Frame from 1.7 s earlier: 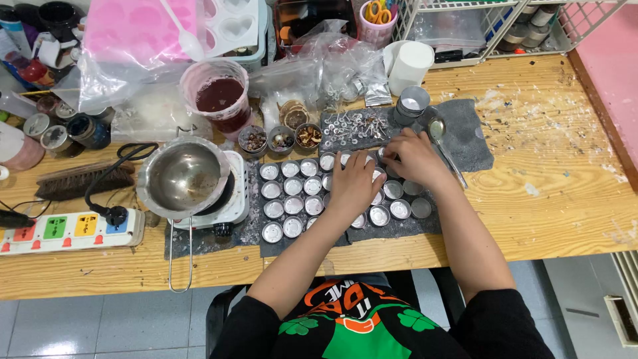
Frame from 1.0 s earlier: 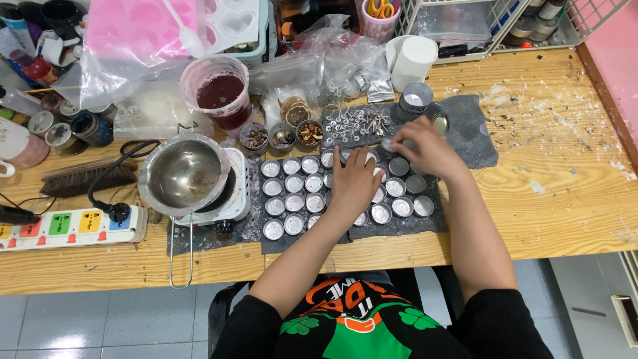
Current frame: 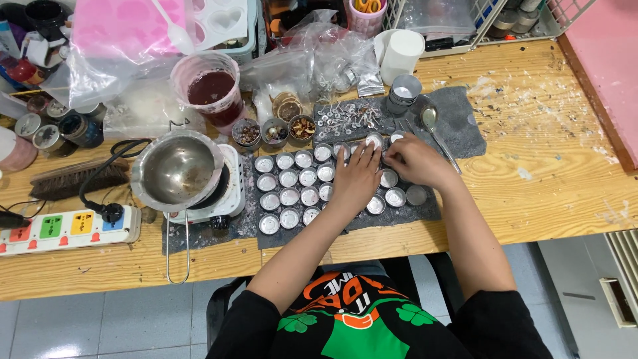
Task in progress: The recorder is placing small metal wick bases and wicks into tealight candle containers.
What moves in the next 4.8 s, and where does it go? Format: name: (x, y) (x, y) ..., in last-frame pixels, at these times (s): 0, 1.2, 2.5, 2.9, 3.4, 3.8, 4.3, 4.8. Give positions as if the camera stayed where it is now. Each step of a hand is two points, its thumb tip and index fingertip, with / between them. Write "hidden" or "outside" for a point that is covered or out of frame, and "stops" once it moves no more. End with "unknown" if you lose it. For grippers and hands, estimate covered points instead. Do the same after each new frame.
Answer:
small aluminium tealight cup: (407, 162) (407, 162) (417, 154) (421, 149) (430, 137) (415, 156) (418, 157) (412, 157)
left hand: (380, 173)/(378, 148) (395, 176)/(389, 162) (402, 164)/(398, 157) (403, 164)/(399, 156) (407, 162)/(398, 157) (405, 165)/(397, 152) (414, 172)/(412, 156) (399, 165)/(404, 163)
right hand: (387, 162)/(390, 159) (406, 136)/(410, 136) (417, 147)/(415, 145) (425, 139)/(423, 135) (435, 128)/(433, 123) (420, 146)/(418, 138) (459, 149)/(452, 136) (420, 164)/(422, 159)

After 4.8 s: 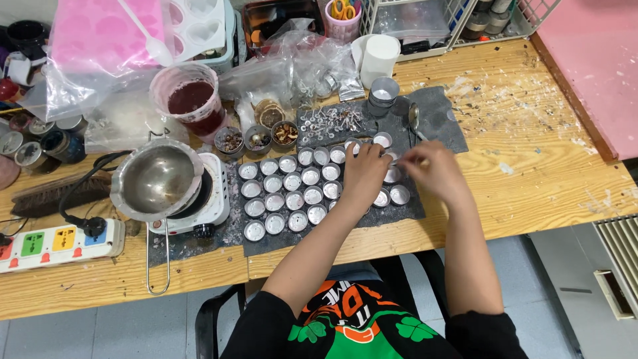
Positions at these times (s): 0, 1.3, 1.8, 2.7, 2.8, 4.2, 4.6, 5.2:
small aluminium tealight cup: (399, 194) (415, 183) (407, 199) stops
left hand: (382, 167)/(387, 164) (396, 212)/(391, 191) (393, 211)/(390, 198) (391, 210)/(388, 206) (391, 210)/(388, 205) (390, 209)/(386, 209) (388, 209)/(383, 205) (384, 221)/(381, 216)
right hand: (402, 165)/(404, 160) (421, 191)/(422, 189) (400, 191)/(400, 183) (401, 185)/(406, 180) (402, 167)/(409, 161) (394, 192)/(390, 176) (395, 194)/(390, 176) (380, 196)/(379, 192)

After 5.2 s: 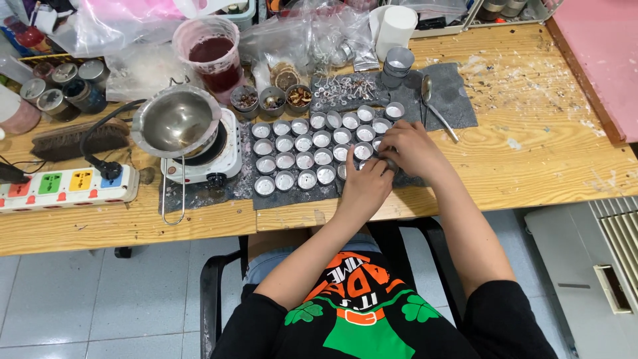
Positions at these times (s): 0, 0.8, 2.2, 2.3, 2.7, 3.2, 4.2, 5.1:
left hand: (388, 181)/(385, 177) (378, 155)/(378, 145) (361, 138)/(360, 130) (359, 135)/(358, 125) (362, 134)/(364, 125) (359, 151)/(356, 124) (365, 151)/(360, 106) (353, 171)/(351, 151)
right hand: (386, 157)/(384, 153) (389, 135)/(387, 126) (380, 120)/(376, 113) (382, 126)/(386, 122) (383, 124)/(385, 121) (360, 141)/(365, 136) (366, 141)/(362, 140) (362, 152)/(365, 148)

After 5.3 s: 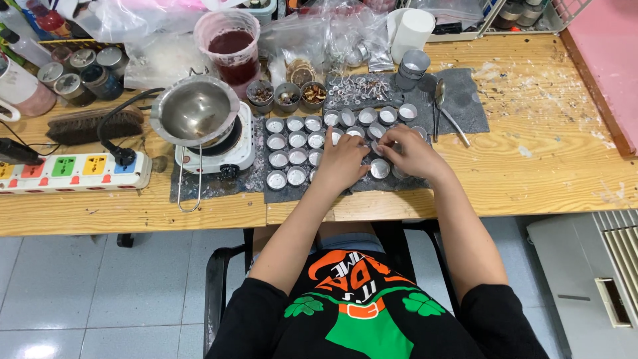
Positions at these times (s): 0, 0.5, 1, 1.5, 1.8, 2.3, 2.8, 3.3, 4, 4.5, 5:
left hand: (367, 170)/(366, 153) (367, 168)/(362, 162) (372, 173)/(361, 163) (379, 165)/(365, 133) (388, 162)/(372, 133) (374, 166)/(372, 142) (371, 169)/(375, 155) (370, 171)/(373, 152) (364, 164)/(365, 140) (358, 160)/(348, 134) (359, 156)/(345, 135)
right hand: (379, 150)/(382, 146) (391, 144)/(391, 144) (382, 157)/(380, 154) (379, 134)/(376, 129) (374, 130)/(370, 120) (386, 135)/(387, 130) (384, 178)/(385, 173) (392, 169)/(394, 166) (389, 152)/(383, 136) (354, 129)/(354, 115) (360, 126)/(359, 120)

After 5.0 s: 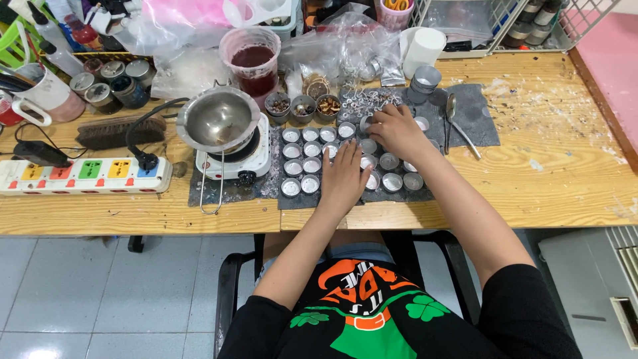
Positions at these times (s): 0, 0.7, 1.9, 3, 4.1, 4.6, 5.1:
left hand: (371, 167)/(358, 147) (363, 168)/(363, 160) (367, 171)/(364, 167) (365, 174)/(359, 156) (374, 183)/(356, 154) (373, 180)/(356, 154) (373, 187)/(364, 160)
right hand: (373, 138)/(371, 132) (378, 156)/(372, 154) (377, 153)/(374, 149) (369, 169)/(372, 164) (369, 163)/(373, 160) (383, 141)/(385, 141) (378, 167)/(375, 161)

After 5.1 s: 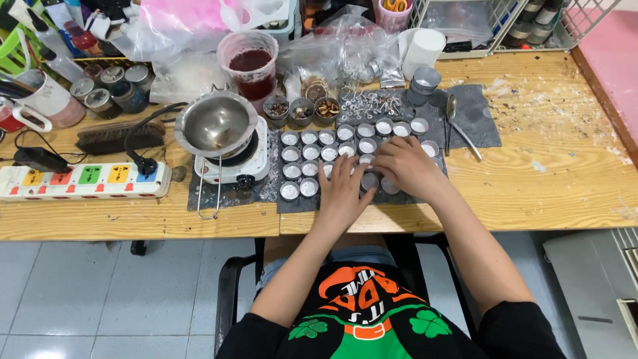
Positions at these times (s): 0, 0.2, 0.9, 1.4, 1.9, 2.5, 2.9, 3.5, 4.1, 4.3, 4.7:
left hand: (373, 191)/(364, 164) (369, 200)/(366, 172) (365, 203)/(361, 176) (362, 204)/(358, 184) (365, 207)/(357, 187) (354, 201)/(350, 178) (345, 201)/(335, 179) (340, 197)/(336, 179) (342, 199)/(337, 181) stops
right hand: (378, 172)/(375, 166) (375, 199)/(373, 192) (371, 199)/(374, 194) (366, 196)/(371, 195) (380, 189)/(385, 189) (373, 198)/(378, 192) (357, 196)/(364, 184) (346, 200)/(350, 192) (359, 183)/(361, 179) (360, 184)/(362, 181) (361, 198)/(359, 192)

